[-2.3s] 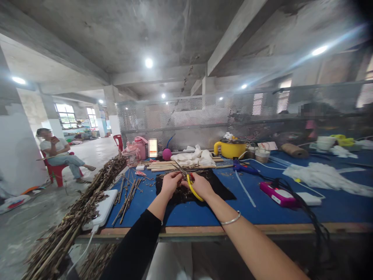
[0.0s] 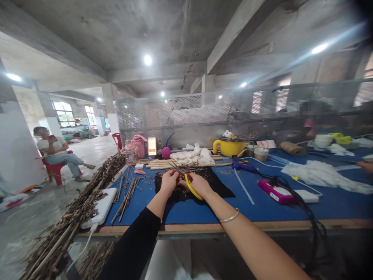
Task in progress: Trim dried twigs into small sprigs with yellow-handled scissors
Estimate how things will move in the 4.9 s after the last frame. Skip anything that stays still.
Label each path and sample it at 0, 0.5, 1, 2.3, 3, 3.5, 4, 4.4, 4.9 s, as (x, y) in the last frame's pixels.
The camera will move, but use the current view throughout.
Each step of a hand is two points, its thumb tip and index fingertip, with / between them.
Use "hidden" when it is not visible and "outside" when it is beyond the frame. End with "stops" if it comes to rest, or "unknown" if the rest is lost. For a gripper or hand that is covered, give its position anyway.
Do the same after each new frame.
yellow-handled scissors: (186, 177) (186, 176) (185, 177) (185, 177) (194, 171) (202, 164) (198, 166) (194, 169) (199, 165)
short dried twig: (178, 173) (177, 171) (176, 173) (175, 172) (168, 167) hidden hidden hidden hidden
left hand: (180, 171)/(181, 173) (177, 170)/(179, 172) (178, 173)/(180, 175) (176, 172)/(179, 176) (171, 166)/(171, 167) (172, 166)/(172, 169) unknown
right hand: (181, 182)/(187, 180) (182, 182)/(189, 180) (181, 183)/(189, 181) (181, 184)/(189, 182) (190, 171)/(195, 175) (196, 162)/(198, 171) (193, 166)/(196, 171) (189, 171)/(194, 177) (194, 160)/(194, 170)

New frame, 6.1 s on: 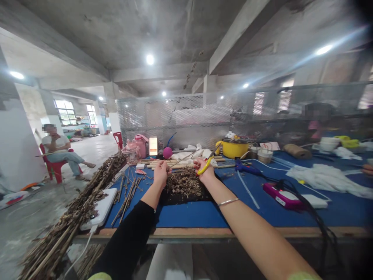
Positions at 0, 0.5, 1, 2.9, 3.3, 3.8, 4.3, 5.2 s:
yellow-handled scissors: (207, 163) (205, 165) (205, 166) (201, 167) (197, 168) (195, 169) (188, 175) (190, 176)
long thin dried twig: (181, 160) (189, 166) (191, 168) (181, 170) (182, 169) (179, 169) (176, 171) (178, 168)
left hand: (168, 160)/(167, 162) (190, 172)/(183, 160) (192, 173)/(191, 169) (172, 169)/(176, 174) (177, 169)/(180, 171) (174, 169)/(177, 169) (169, 169)/(171, 170) (175, 170)/(176, 168)
right hand: (196, 156)/(197, 160) (191, 166)/(195, 166) (193, 165)/(199, 166) (190, 173)/(194, 172) (188, 174)/(192, 174) (190, 173)/(198, 172) (184, 180)/(192, 178) (183, 180)/(191, 186)

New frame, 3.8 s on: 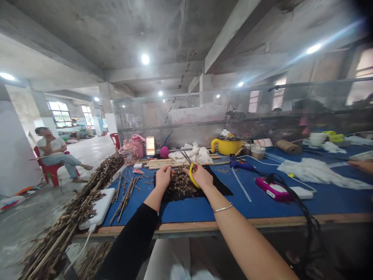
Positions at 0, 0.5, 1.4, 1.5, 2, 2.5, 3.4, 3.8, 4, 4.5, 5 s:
yellow-handled scissors: (191, 167) (184, 173) (186, 174) (186, 174) (186, 174) (185, 174) (185, 174) (185, 173) (185, 174) (184, 175) (187, 171)
right hand: (186, 171)/(194, 170) (180, 178)/(188, 176) (180, 178)/(188, 184) (180, 178)/(188, 184) (180, 180)/(187, 178) (180, 181)/(187, 179) (180, 181)/(187, 179) (180, 179)/(188, 180) (180, 181)/(187, 179) (180, 181)/(188, 183) (185, 179)/(191, 176)

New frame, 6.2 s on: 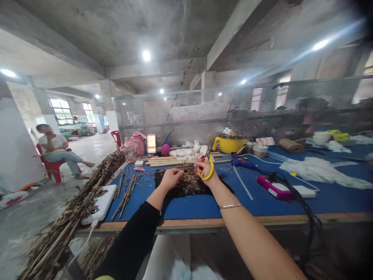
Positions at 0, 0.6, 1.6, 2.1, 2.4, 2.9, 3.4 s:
yellow-handled scissors: (207, 164) (193, 164) (193, 164) (196, 163) (197, 163) (187, 167) (186, 170)
long thin dried twig: (186, 171) (176, 164) (182, 166) (179, 159) (180, 156) (172, 161) (172, 155)
left hand: (184, 171)/(184, 176) (174, 161)/(175, 164) (180, 166)/(179, 174) (172, 160)/(181, 164) (182, 164)/(188, 169) (176, 161)/(177, 164) (179, 164)/(179, 163)
right hand: (196, 162)/(200, 163) (186, 176)/(189, 172) (183, 172)/(190, 170) (185, 169)/(190, 168) (185, 167)/(189, 169) (181, 176)/(186, 170) (181, 180)/(184, 173)

